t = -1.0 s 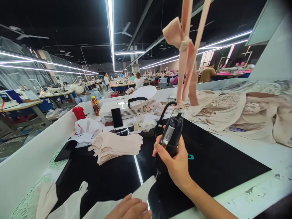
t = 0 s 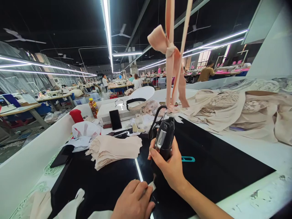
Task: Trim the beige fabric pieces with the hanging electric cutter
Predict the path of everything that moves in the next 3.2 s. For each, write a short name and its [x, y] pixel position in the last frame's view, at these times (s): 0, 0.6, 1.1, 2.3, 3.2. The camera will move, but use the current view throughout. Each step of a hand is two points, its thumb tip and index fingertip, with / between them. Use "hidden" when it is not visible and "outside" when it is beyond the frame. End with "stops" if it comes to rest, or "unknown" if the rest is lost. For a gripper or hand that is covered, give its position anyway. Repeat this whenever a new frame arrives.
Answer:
beige fabric piece: [121, 210] [119, 213] [120, 214] outside outside
left hand: [154, 202]/[153, 186] [155, 201]/[153, 187] [151, 203]/[151, 194] [150, 206]/[151, 198] [149, 207]/[150, 198]
right hand: [149, 147]/[156, 143] [152, 149]/[158, 146] stops

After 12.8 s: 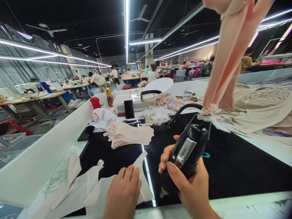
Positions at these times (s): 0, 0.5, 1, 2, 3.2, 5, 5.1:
black electric cutter: [185, 155] [179, 157] [177, 157] [173, 149] [179, 153] [175, 150] [176, 151]
beige fabric piece: [122, 186] [121, 186] [121, 187] [120, 187] [137, 191] hidden [149, 193]
left hand: [134, 179]/[138, 169] [135, 179]/[136, 169] [151, 201]/[155, 199] [151, 201]/[153, 191] [151, 202]/[152, 194] unknown
right hand: [164, 156]/[173, 146] [156, 158]/[168, 146] [158, 157]/[168, 142] [155, 149]/[165, 136] [160, 155]/[169, 140] [157, 151]/[168, 137] [157, 151]/[168, 137]

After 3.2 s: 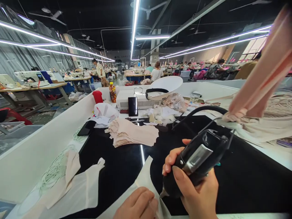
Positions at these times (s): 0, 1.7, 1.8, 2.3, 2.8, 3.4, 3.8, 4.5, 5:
black electric cutter: [196, 162] [192, 158] [192, 158] [193, 159] [194, 158] [186, 152] [186, 150] [179, 147] [180, 145]
beige fabric piece: [139, 195] hidden [153, 198] [149, 197] [150, 194] [151, 193] [150, 193] stops
right hand: [172, 162]/[183, 145] [169, 157]/[181, 141] [168, 157]/[181, 142] [169, 157]/[181, 143] [170, 157]/[182, 143] [164, 151]/[176, 140] [164, 150]/[176, 141] [160, 147]/[169, 145] [160, 147]/[169, 143]

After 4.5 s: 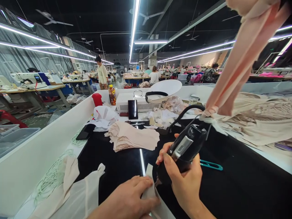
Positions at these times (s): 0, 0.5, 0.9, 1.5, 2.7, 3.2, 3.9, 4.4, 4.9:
black electric cutter: [182, 152] [183, 151] [182, 151] [176, 146] [220, 120] stops
beige fabric piece: [153, 200] [151, 199] [151, 197] [151, 196] [144, 182] [168, 196] [129, 160] [133, 133] [137, 135]
beige fabric piece: [82, 195] [82, 195] [82, 195] [82, 195] [82, 195] [82, 195] [82, 195] [82, 195] [66, 217]
left hand: outside/[160, 201] [149, 190]/[155, 188] [148, 192]/[156, 189] [148, 193]/[156, 189] [150, 175]/[145, 177] [162, 183]/[161, 182] [126, 147]/[128, 143] [123, 120]/[122, 120] [95, 168]/[91, 171]
right hand: [163, 152]/[173, 150] [162, 152]/[172, 149] [164, 151]/[177, 140] [162, 145]/[170, 144] [198, 156]/[209, 151] unknown

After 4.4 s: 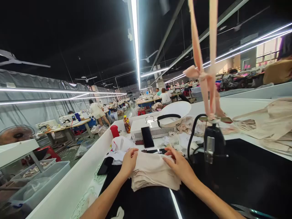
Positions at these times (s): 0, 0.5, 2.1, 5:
beige fabric piece: [119, 214] outside outside outside
teal thread snips: [253, 212] [253, 212] [253, 212] outside
left hand: [141, 149]/[139, 149] [116, 212]/[112, 215] outside outside
right hand: [166, 157]/[165, 151] [161, 191]/[158, 187] outside outside

